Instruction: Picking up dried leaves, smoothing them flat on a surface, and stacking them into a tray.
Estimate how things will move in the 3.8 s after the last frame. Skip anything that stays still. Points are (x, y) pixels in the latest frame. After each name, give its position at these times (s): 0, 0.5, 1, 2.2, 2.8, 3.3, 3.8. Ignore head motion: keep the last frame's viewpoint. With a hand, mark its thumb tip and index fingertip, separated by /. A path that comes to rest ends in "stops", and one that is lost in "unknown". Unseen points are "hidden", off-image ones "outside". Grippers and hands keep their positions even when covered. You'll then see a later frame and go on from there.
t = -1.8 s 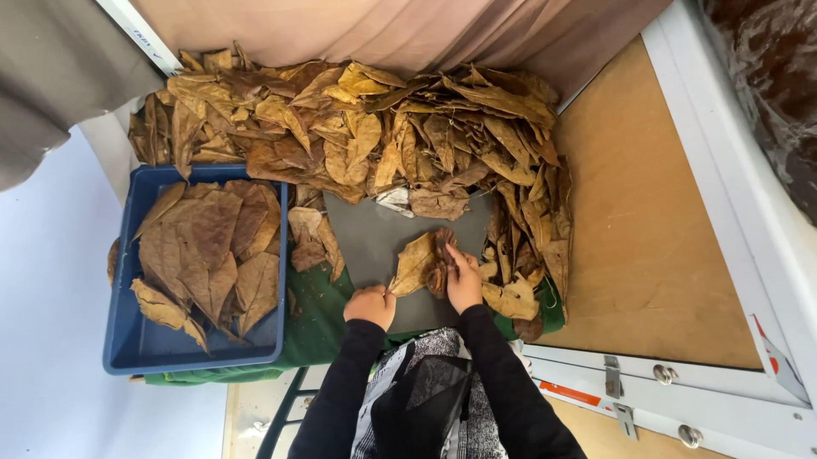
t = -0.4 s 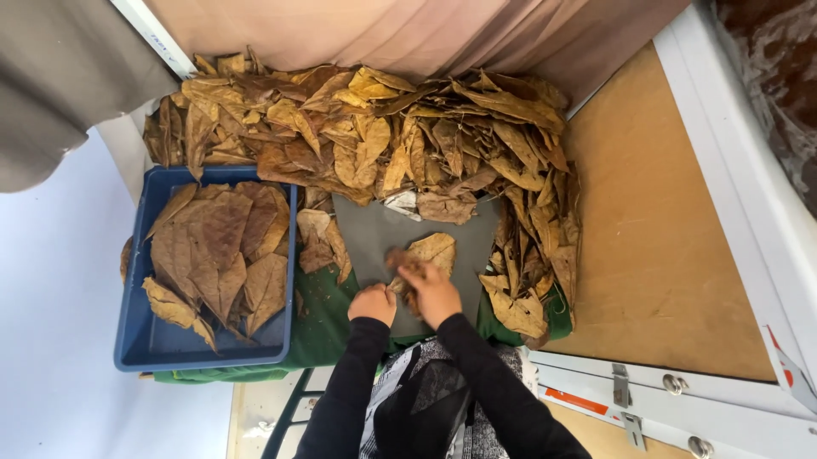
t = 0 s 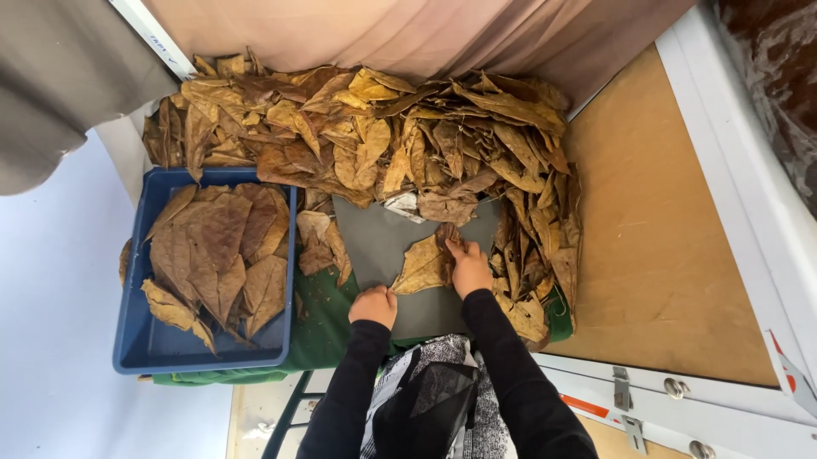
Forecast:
crumpled brown wiping cloth: (449, 246) (406, 273) (442, 244) (492, 273) (384, 282) (452, 258) (397, 277)
left hand: (391, 291)/(383, 298) (390, 292)/(382, 299) (391, 293)/(383, 299) (386, 289)/(389, 281) (384, 301)/(388, 298) stops
right hand: (461, 263)/(448, 242) (420, 288)/(400, 269) (448, 265)/(440, 241) (505, 281)/(505, 254) (403, 302)/(383, 284) (463, 275)/(451, 251) (410, 291)/(391, 270)

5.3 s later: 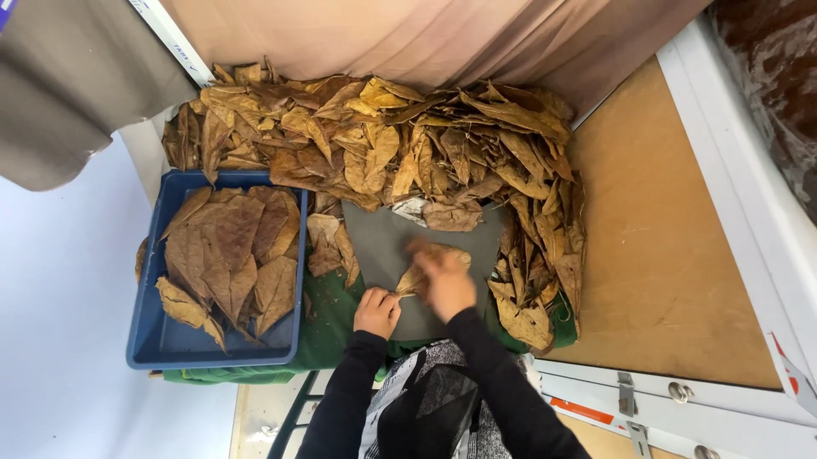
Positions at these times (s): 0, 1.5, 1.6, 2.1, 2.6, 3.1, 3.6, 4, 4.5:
crumpled brown wiping cloth: (420, 258) (462, 256) (454, 260) (431, 279) (433, 278) (431, 263) (431, 255) (483, 288) (402, 277)
golden-yellow dried leaf: (426, 268) (418, 265) (377, 252) (231, 221) (240, 213) stops
tan oval dried leaf: (521, 154) (521, 154) (521, 154) (521, 154) (521, 154) (521, 154) (524, 149) (446, 245) (443, 276)
left hand: (393, 299)/(396, 299) (384, 302)/(386, 299) (358, 301)/(360, 297) (226, 264)/(224, 259) (247, 249)/(239, 241) (543, 195)/(533, 212) (535, 175)/(521, 175) (416, 275)/(415, 278) (391, 295)/(388, 292)
right hand: (429, 274)/(413, 254) (473, 261)/(465, 240) (463, 266)/(456, 244) (440, 299)/(430, 272) (443, 298)/(432, 272) (457, 292)/(456, 288) (451, 297)/(446, 282) (495, 291)/(506, 265) (415, 299)/(398, 274)

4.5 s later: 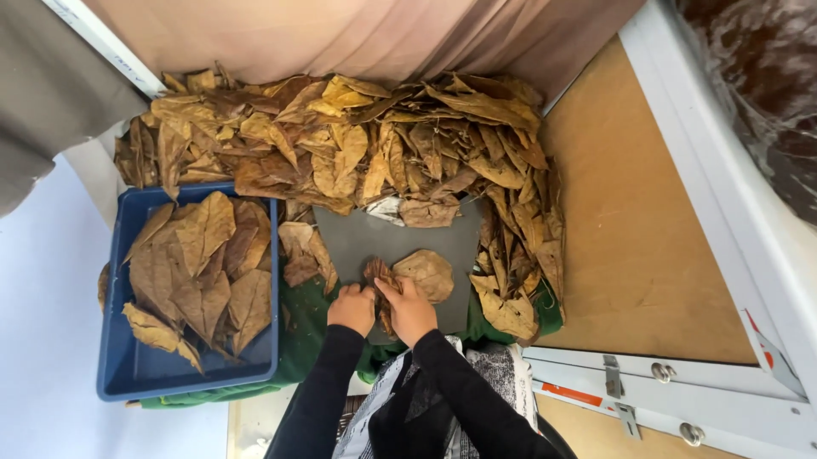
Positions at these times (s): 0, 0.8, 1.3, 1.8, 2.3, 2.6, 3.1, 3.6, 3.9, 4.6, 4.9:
crumpled brown wiping cloth: (379, 283) (432, 250) (414, 264) (405, 257) (433, 261) (423, 251) (426, 265) (377, 287) (413, 271) (492, 260) (458, 272)
tan oval dried leaf: (423, 277) (407, 281) (404, 282) (398, 285) (406, 279) (404, 282) (404, 280) (418, 273) (405, 278) (435, 267) (402, 267)
left hand: (371, 301)/(368, 298) (373, 298)/(362, 308) (372, 300)/(362, 309) (372, 300)/(362, 308) (374, 299)/(363, 308) (373, 300)/(363, 309) (374, 299)/(363, 308) (371, 299)/(363, 308) (371, 299)/(362, 309) (381, 293)/(382, 287) (369, 305)/(369, 305)
right hand: (394, 304)/(374, 281) (432, 271)/(433, 247) (420, 289)/(410, 265) (405, 250)/(406, 252) (445, 285)/(434, 258) (434, 272)/(420, 249) (436, 285)/(423, 262) (366, 279)/(381, 283) (422, 294)/(409, 269) (503, 269)/(503, 245) (467, 280)/(463, 256)

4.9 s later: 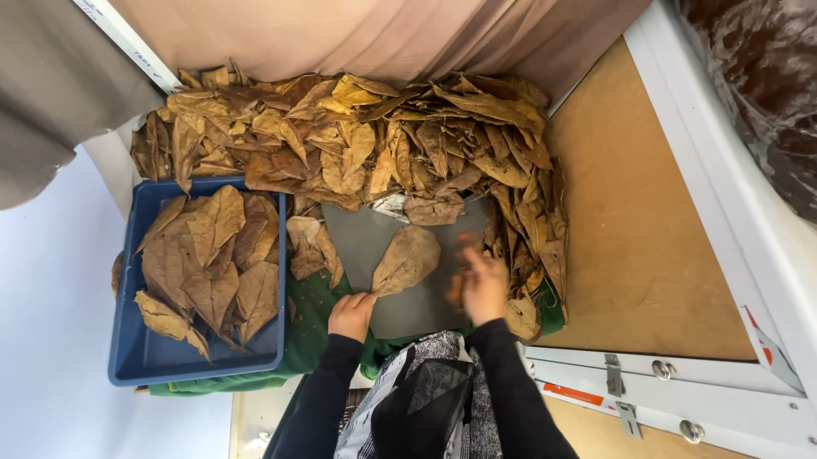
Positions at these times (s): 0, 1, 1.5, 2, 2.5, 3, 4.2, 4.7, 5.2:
crumpled brown wiping cloth: (462, 265) (432, 253) (422, 261) (389, 271) (445, 253) (381, 284) (443, 262) (437, 283) (437, 281)
tan oval dried leaf: (407, 260) (410, 280) (406, 278) (427, 268) (415, 276) (427, 273) (413, 281) (298, 246) (213, 242)
left hand: (374, 297)/(374, 297) (374, 300)/(377, 298) (375, 301)/(377, 298) (374, 300)/(376, 297) (375, 300)/(377, 298) (374, 299)/(376, 298) (376, 296)/(374, 295) (246, 275)/(248, 278) (188, 293)/(183, 294)
right hand: (471, 273)/(467, 249) (431, 276)/(434, 247) (430, 281)/(418, 261) (385, 266)/(394, 270) (456, 279)/(447, 251) (391, 308)/(380, 287) (449, 282)/(441, 258) (445, 284)/(440, 265) (444, 286)/(436, 266)

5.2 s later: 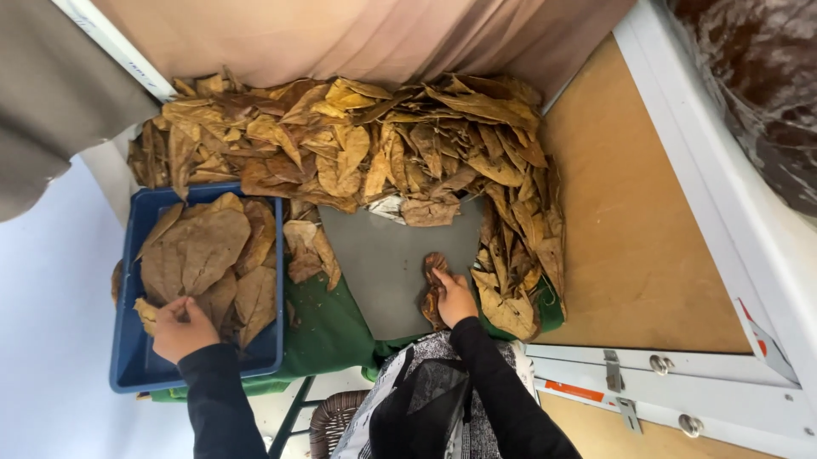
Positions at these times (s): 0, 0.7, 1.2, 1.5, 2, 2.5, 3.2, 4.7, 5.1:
crumpled brown wiping cloth: (434, 283) (435, 290) (436, 257) (434, 260) (431, 300) (472, 284) (408, 265) (368, 288) (436, 255)
torn brown dried leaf: (500, 208) (500, 208) (500, 208) (499, 198) (475, 227) (424, 276) (428, 273) (429, 270) (417, 274)
left hand: (188, 300)/(183, 301) (442, 248)/(438, 244) (504, 217)/(495, 210) (511, 216)/(506, 206) (456, 242)/(447, 224) (393, 290)/(381, 268) (368, 313)/(366, 308) stops
right hand: (442, 288)/(434, 268) (442, 295)/(435, 272) (453, 294)/(458, 281) (454, 294)/(460, 282) (436, 294)/(436, 284) (488, 275)/(496, 252) (417, 286)/(403, 266) (380, 315)/(365, 290) (446, 279)/(435, 252)

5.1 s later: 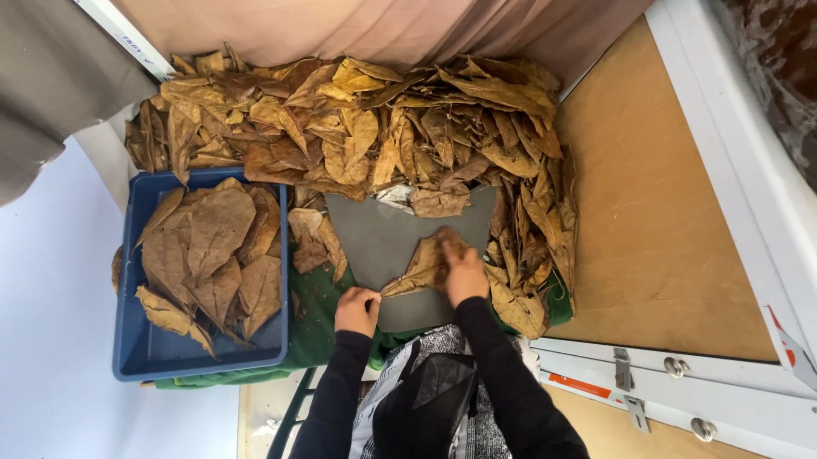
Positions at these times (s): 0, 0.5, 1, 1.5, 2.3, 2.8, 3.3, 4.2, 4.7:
crumpled brown wiping cloth: (446, 247) (382, 285) (460, 246) (395, 280) (521, 235) (412, 274) (460, 249) (462, 252) (381, 284)
torn brown dried leaf: (425, 265) (438, 258) (430, 261) (440, 256) (431, 251) (442, 264) (432, 269) (431, 270) (437, 265)
right hand: (455, 272)/(444, 244) (394, 311)/(378, 290) (470, 266)/(461, 238) (403, 309)/(393, 280) (531, 247)/(532, 221) (409, 278)/(413, 259) (471, 271)/(459, 245) (471, 272)/(461, 248) (396, 307)/(381, 288)

